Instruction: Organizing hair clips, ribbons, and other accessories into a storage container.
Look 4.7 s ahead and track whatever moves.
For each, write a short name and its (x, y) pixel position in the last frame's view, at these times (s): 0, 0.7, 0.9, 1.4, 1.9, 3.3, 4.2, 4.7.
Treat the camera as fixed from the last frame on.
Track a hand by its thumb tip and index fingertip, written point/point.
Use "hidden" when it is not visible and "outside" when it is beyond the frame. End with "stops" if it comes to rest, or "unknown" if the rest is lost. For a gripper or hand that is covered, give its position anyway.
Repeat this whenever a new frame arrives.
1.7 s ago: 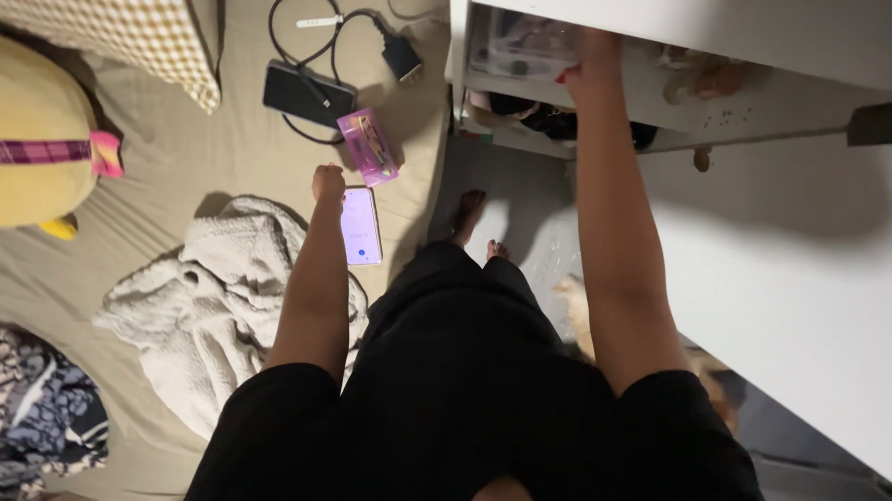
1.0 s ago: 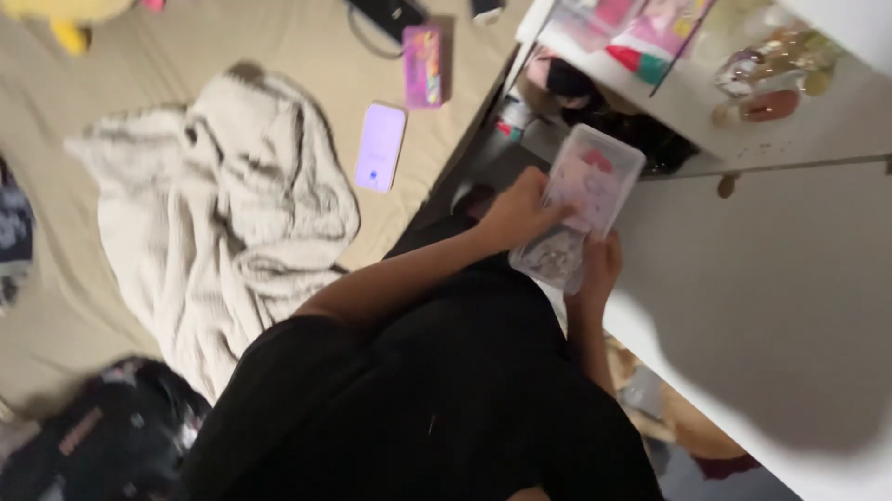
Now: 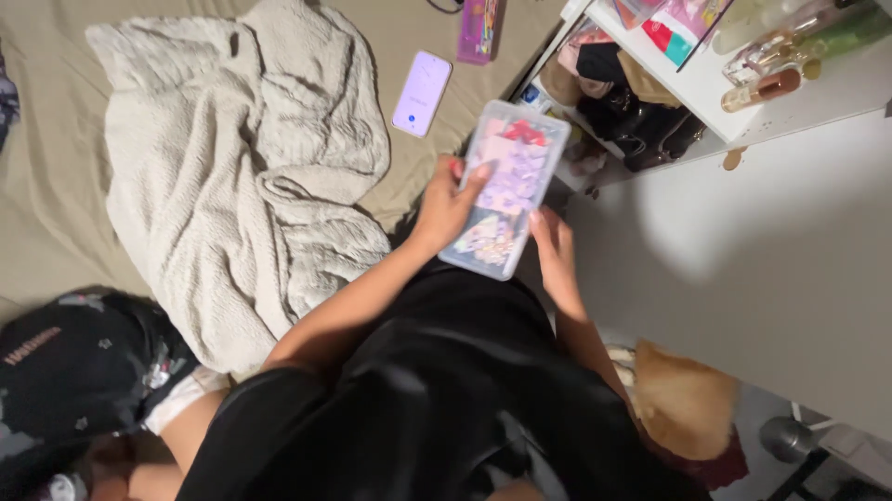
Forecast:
clear plastic hinged storage box: (505, 191) (426, 197) (419, 195) (420, 176) (445, 200) (497, 179) (502, 174) (491, 164)
pink card of purple bows: (510, 173) (437, 173) (429, 179) (427, 161) (455, 186) (494, 170) (545, 187) (528, 183)
black bow hair clip: hidden hidden hidden hidden hidden hidden (486, 226) (466, 210)
pastel chiffon bow clip: hidden hidden hidden hidden hidden hidden (500, 241) (478, 228)
left hand: (487, 171)/(461, 178) (403, 168)/(387, 178) (397, 166)/(388, 179) (391, 147)/(398, 159) (424, 156)/(410, 166) (468, 219)/(451, 154) (417, 133)/(434, 136) (399, 121)/(401, 119)
right hand: (532, 213)/(521, 216) (468, 174)/(475, 186) (542, 240)/(526, 224) (475, 473)/(438, 460) (489, 208)/(453, 181) (508, 204)/(491, 174) (558, 208)/(511, 168) (558, 201)/(512, 165)

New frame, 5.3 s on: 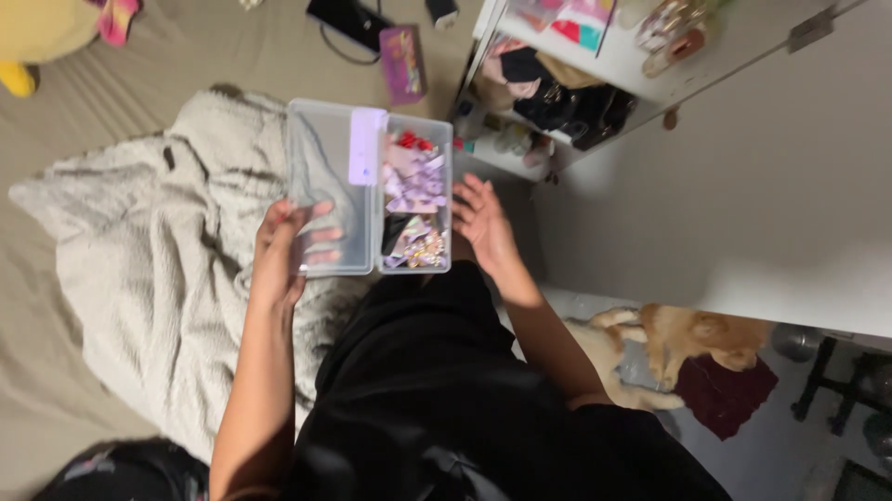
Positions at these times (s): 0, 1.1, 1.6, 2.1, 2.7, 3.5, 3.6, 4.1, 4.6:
clear plastic hinged storage box: (376, 192) (492, 53) (434, 74) (308, 213) (295, 220) stops
pink card of purple bows: (414, 181) (512, 40) (452, 52) (329, 191) (326, 213) (326, 213) (326, 213) (358, 211) (359, 212)
small purple ribbon bow clip: hidden hidden hidden hidden (392, 238) (360, 237) (358, 237) (332, 235) (337, 237)
black bow hair clip: (394, 228) (518, 86) (475, 110) (339, 235) (298, 245) (298, 245) (298, 245) (298, 245) hidden
pastel chiffon bow clip: (408, 239) (481, 128) hidden hidden (362, 265) stops
left hand: (297, 214)/(297, 207) (386, 103)/(387, 98) (345, 153)/(351, 149) (275, 260)/(272, 257) (217, 250)/(232, 252) (354, 240)/(360, 245) (349, 240)/(354, 245) (326, 240)/(329, 248) (331, 242)/(332, 251)
right hand: (494, 182)/(465, 174) outside unknown

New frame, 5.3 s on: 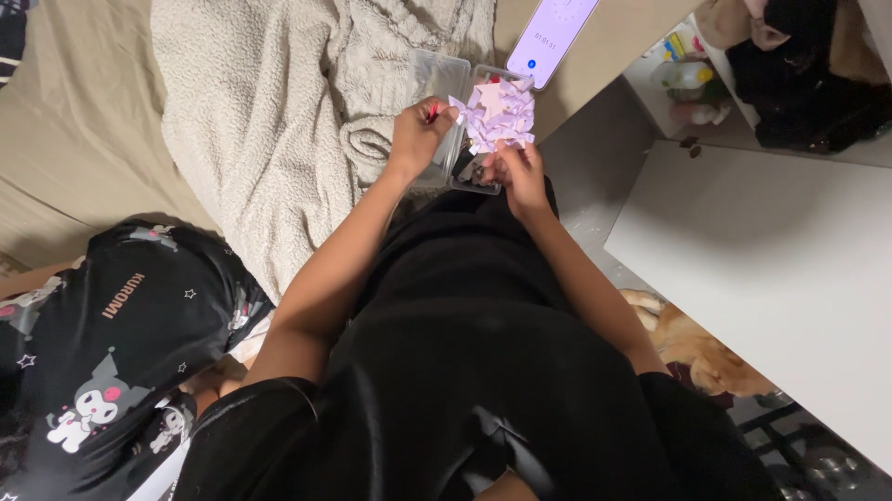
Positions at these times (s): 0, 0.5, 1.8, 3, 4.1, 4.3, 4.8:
pink card of purple bows: (500, 114) (498, 125) (566, 104) (538, 111) stops
pastel chiffon bow clip: (459, 149) (459, 149) (459, 149) (456, 112) (399, 143) stops
pastel chiffon bow clip: hidden hidden (486, 106) (486, 106) (486, 106) (486, 106) (463, 93)
left hand: (455, 110)/(450, 122) (463, 114)/(457, 124) (442, 125)/(429, 121) (451, 128)/(452, 123) (458, 104)/(456, 104) (456, 100)/(447, 105) (458, 112)/(458, 113)
right hand: (500, 143)/(497, 145) (496, 150)/(490, 155) (547, 131)/(549, 129) (530, 137)/(530, 134) (542, 142)/(543, 139) stops

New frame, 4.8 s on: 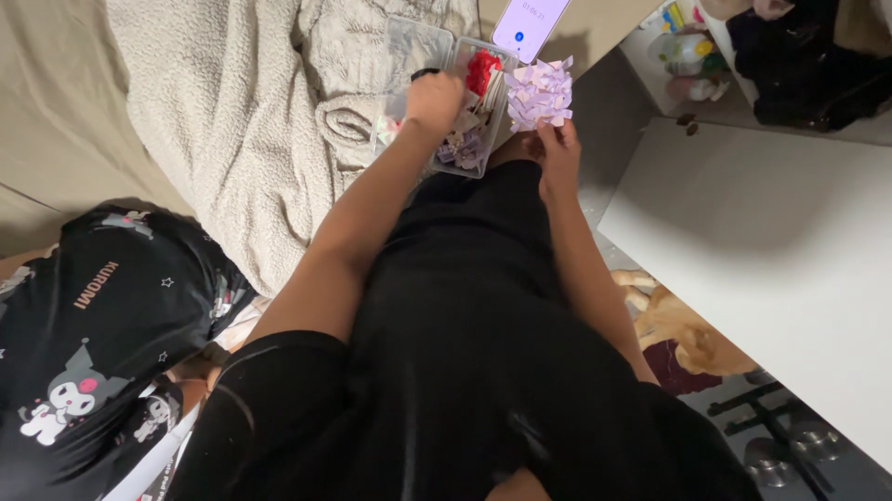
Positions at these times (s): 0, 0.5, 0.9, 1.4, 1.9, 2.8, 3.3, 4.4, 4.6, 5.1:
clear plastic hinged storage box: (447, 100) (447, 100) (447, 100) (437, 103) (441, 108) (440, 83) stops
pink card of purple bows: (539, 95) (545, 92) (544, 94) (545, 99) (545, 103) (543, 97) (539, 94) (528, 95) (524, 87) (504, 83)
pastel chiffon bow clip: (452, 74) (434, 61) (419, 53) stops
left hand: (450, 90)/(450, 92) (431, 62)/(424, 68) (465, 70)/(465, 64) (453, 61)/(454, 58) (469, 77)/(459, 72) (474, 102)/(462, 100) (481, 99)/(470, 100) (460, 113)/(456, 112) (455, 103)/(443, 103) (430, 136)/(425, 134)
right hand: (541, 121)/(542, 118) (548, 119)/(548, 115) (547, 120)/(548, 116) (547, 124)/(548, 120) (547, 127)/(548, 121) (547, 123)/(549, 120) (542, 122)/(544, 119) (534, 121)/(536, 111) (531, 115)/(530, 112) (518, 104)/(515, 102)

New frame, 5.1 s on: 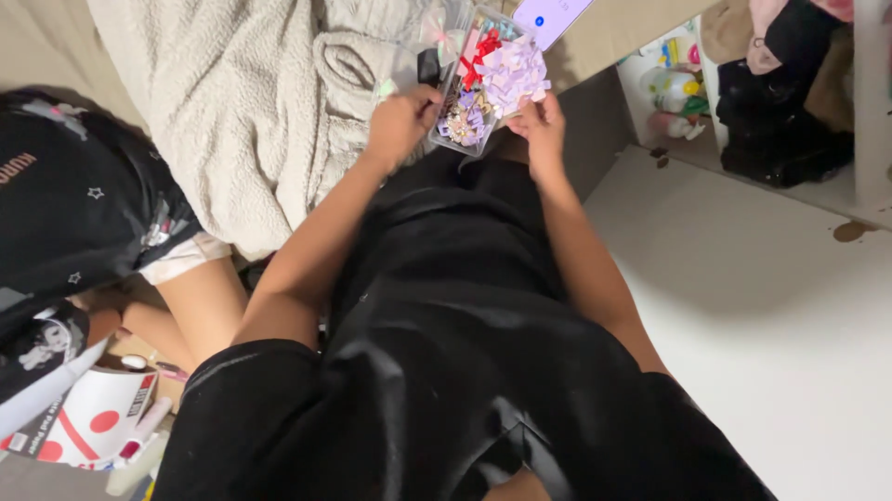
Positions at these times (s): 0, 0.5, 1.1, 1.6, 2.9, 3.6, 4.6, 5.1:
pink card of purple bows: (514, 75) (517, 95) (536, 144) (497, 176) (562, 193) (565, 194) (534, 180) (552, 170)
small purple ribbon bow clip: hidden hidden hidden hidden (455, 103) hidden hidden (486, 71)
gold floral hair stick: (471, 106) (461, 104) (448, 102) (486, 116) (538, 126) (545, 127) (556, 119) (582, 113)
left hand: (434, 111)/(428, 108) (441, 111)/(441, 113) (463, 100)/(454, 104) (492, 92)/(481, 102) (428, 121)/(432, 109) (455, 111)/(456, 105) (467, 123)/(470, 115) (475, 81)/(470, 82)
right hand: (524, 98)/(520, 97) (539, 108)/(535, 105) (530, 112)/(519, 115) (484, 124)/(486, 120) (544, 136)/(522, 143) (549, 139)/(525, 140) (553, 128)/(532, 129) (579, 123)/(558, 116)

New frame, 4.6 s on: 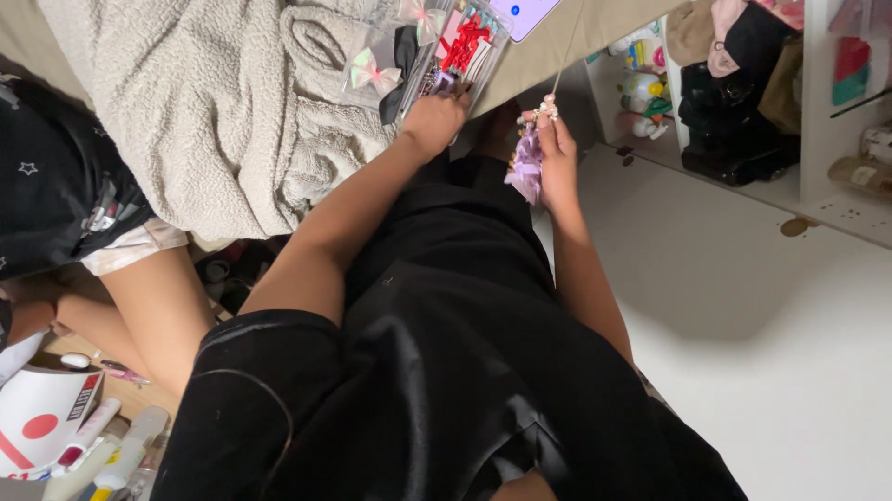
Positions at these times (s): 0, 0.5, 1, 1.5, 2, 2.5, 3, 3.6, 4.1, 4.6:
pink card of purple bows: (525, 167) (543, 157) (543, 167) (534, 170) (523, 168) (537, 126) (524, 168) (520, 144) (547, 106) (558, 91)
small purple ribbon bow clip: hidden (479, 58) (529, 122) (530, 141) (532, 133) (512, 112) (510, 103) (499, 117) (503, 168) (521, 117)
gold floral hair stick: (548, 106) (573, 100) (553, 90) (554, 99) (556, 94) (613, 80) (574, 84) (598, 65) (647, 48) (626, 90)
left hand: (456, 113)/(459, 105) (468, 67)/(464, 68) (512, 121)/(511, 115) (528, 130)/(528, 122) (526, 140)/(528, 125) (491, 113)/(489, 111) (483, 90)/(487, 97) (486, 112)/(490, 113) (487, 156)/(486, 159) (506, 112)/(504, 111)
right hand: (544, 115)/(523, 117) (570, 110)/(549, 104) (561, 103)/(531, 98) (556, 115)/(534, 109) (556, 107)/(533, 95) (602, 90)/(605, 69) (571, 92)/(567, 76) (587, 74)/(582, 55) (628, 57)/(614, 40) (614, 97)/(613, 74)

